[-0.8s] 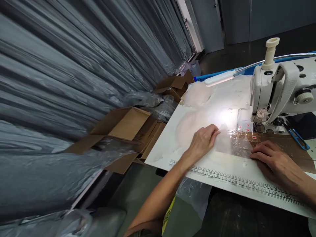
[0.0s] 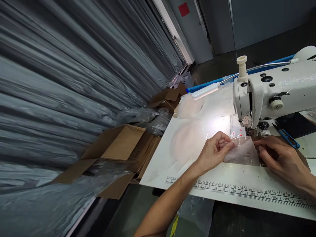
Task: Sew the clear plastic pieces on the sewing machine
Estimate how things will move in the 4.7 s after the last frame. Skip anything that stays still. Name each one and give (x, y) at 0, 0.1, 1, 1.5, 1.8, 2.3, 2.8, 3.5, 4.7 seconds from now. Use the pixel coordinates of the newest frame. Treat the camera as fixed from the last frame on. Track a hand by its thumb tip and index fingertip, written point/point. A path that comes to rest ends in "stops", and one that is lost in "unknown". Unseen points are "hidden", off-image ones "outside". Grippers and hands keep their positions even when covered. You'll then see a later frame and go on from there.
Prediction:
left hand: (235, 143)/(230, 145) (242, 151)/(234, 151) (228, 117)/(231, 117) (242, 149)/(244, 146) (246, 152)/(244, 139) (245, 146)/(247, 142) (243, 145)/(243, 147) (240, 146)/(242, 149) (241, 146)/(243, 148)
right hand: (259, 149)/(252, 147) (254, 158)/(248, 151) (249, 140)/(249, 143) (253, 146)/(254, 147) (251, 144)/(250, 143) (248, 148)/(245, 147) (253, 141)/(246, 139) (252, 146)/(244, 140) (253, 143)/(246, 134)

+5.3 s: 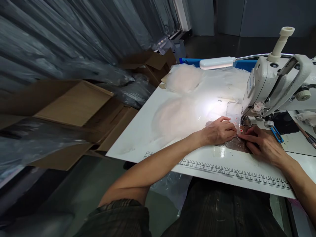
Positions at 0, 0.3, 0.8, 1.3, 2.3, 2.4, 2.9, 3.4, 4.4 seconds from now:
thin translucent plastic piece: (233, 134) (233, 133) (233, 133) (233, 132) (233, 128) stops
left hand: (234, 133)/(234, 135) (235, 134)/(234, 134) (235, 130)/(236, 127) (235, 132)/(238, 126) (236, 131)/(240, 124) (236, 131)/(240, 124) (237, 130)/(240, 124) (232, 133)/(239, 133) (235, 137)/(236, 137)

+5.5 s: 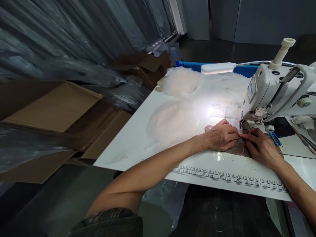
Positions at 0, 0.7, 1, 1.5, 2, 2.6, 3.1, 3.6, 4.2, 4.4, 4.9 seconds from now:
left hand: (235, 137)/(235, 140) (236, 136)/(237, 137) (235, 136)/(238, 139) (238, 137)/(236, 139) (237, 136)/(238, 136) (236, 135)/(237, 137) (237, 135)/(236, 137) (235, 136)/(235, 138) (236, 131)/(237, 128) stops
right hand: (247, 139)/(238, 135) (245, 139)/(238, 131) (249, 136)/(241, 130) (245, 136)/(237, 129) (247, 136)/(240, 128) (246, 136)/(238, 129) (246, 137)/(238, 129) (246, 142)/(237, 137) stops

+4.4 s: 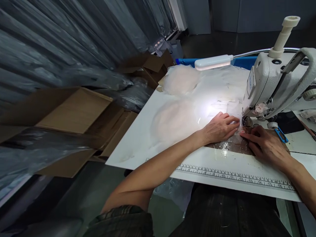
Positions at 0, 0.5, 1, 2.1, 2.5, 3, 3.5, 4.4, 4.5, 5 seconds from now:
thin translucent plastic piece: (236, 125) (235, 124) (235, 122) (236, 122) (235, 120) stops
left hand: (237, 129)/(239, 125) (238, 129)/(240, 125) (239, 128)/(242, 122) (239, 129)/(242, 124) (240, 132)/(240, 132) (239, 128)/(240, 128) (240, 123)/(237, 120) (240, 125)/(239, 128) (240, 124)/(239, 128) (242, 128)/(240, 132)
right hand: (249, 140)/(240, 135) (249, 140)/(240, 134) (249, 139)/(241, 132) (248, 139)/(241, 133) (249, 138)/(241, 133) (248, 136)/(241, 129) (258, 130)/(253, 128) (257, 128)/(254, 130) (257, 129)/(254, 129) (255, 130)/(248, 127)

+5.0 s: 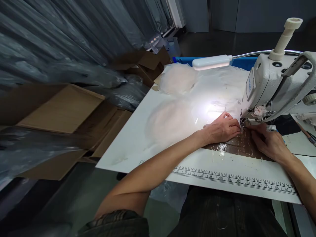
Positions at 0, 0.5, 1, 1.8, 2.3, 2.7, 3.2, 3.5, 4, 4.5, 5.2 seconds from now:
thin translucent plastic piece: (235, 120) (234, 120) (234, 121) (234, 119) (234, 116) (234, 115) stops
left hand: (240, 129)/(237, 133) (237, 131)/(238, 134) (236, 131)/(239, 132) (236, 134)/(236, 133) (236, 134)/(236, 132) (236, 133)/(236, 128) (236, 133)/(237, 125) (236, 134)/(237, 125) (236, 134)/(240, 120) (237, 135)/(235, 118) (239, 82)/(235, 87)
right hand: (253, 131)/(246, 128) (251, 134)/(242, 128) (254, 132)/(246, 126) (247, 137)/(239, 131) (245, 137)/(240, 128) (245, 137)/(240, 128) (255, 125)/(253, 133) (252, 125)/(253, 132) (256, 127)/(257, 133) (255, 128)/(259, 134) (252, 135)/(247, 134)

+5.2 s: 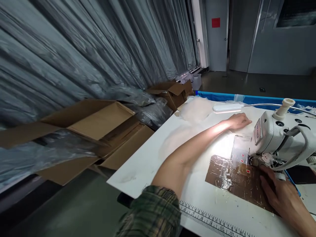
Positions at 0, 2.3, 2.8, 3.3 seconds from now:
thin translucent plastic piece: hidden (220, 172) (232, 196) (229, 181)
left hand: (249, 118)/(245, 121) (223, 188)/(223, 188) (227, 178)/(225, 169) (221, 168)/(217, 168)

